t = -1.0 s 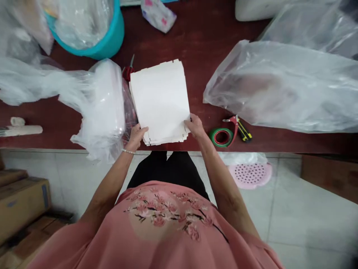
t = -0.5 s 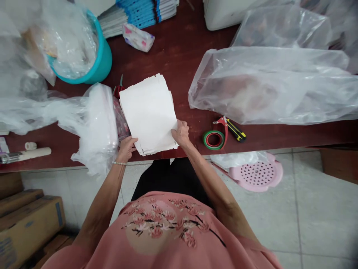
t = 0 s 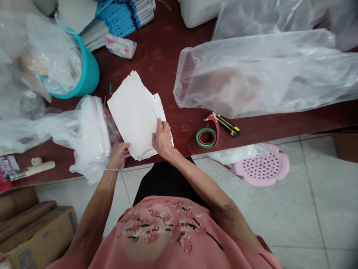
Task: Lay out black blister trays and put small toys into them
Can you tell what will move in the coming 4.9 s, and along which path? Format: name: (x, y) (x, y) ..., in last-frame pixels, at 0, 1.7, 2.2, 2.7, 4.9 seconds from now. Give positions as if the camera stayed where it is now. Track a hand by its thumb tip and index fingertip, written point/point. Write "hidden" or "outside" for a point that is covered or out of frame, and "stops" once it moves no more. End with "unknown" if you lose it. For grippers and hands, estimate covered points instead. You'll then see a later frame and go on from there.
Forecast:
white die-cut cardboard sheets: (135, 114) (114, 152) (160, 161) (216, 256) outside
right hand: (155, 134)/(158, 118) (132, 186)/(133, 170) (175, 213)/(187, 200) outside outside

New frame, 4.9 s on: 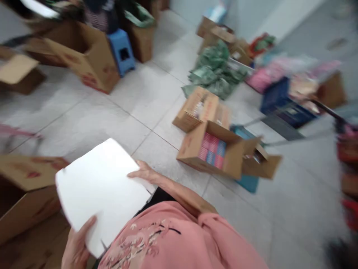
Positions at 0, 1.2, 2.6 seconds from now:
white die-cut cardboard sheets: (102, 193) outside outside
left hand: (98, 215)/(91, 206) outside outside
right hand: (127, 177)/(129, 167) outside/(16, 109) outside

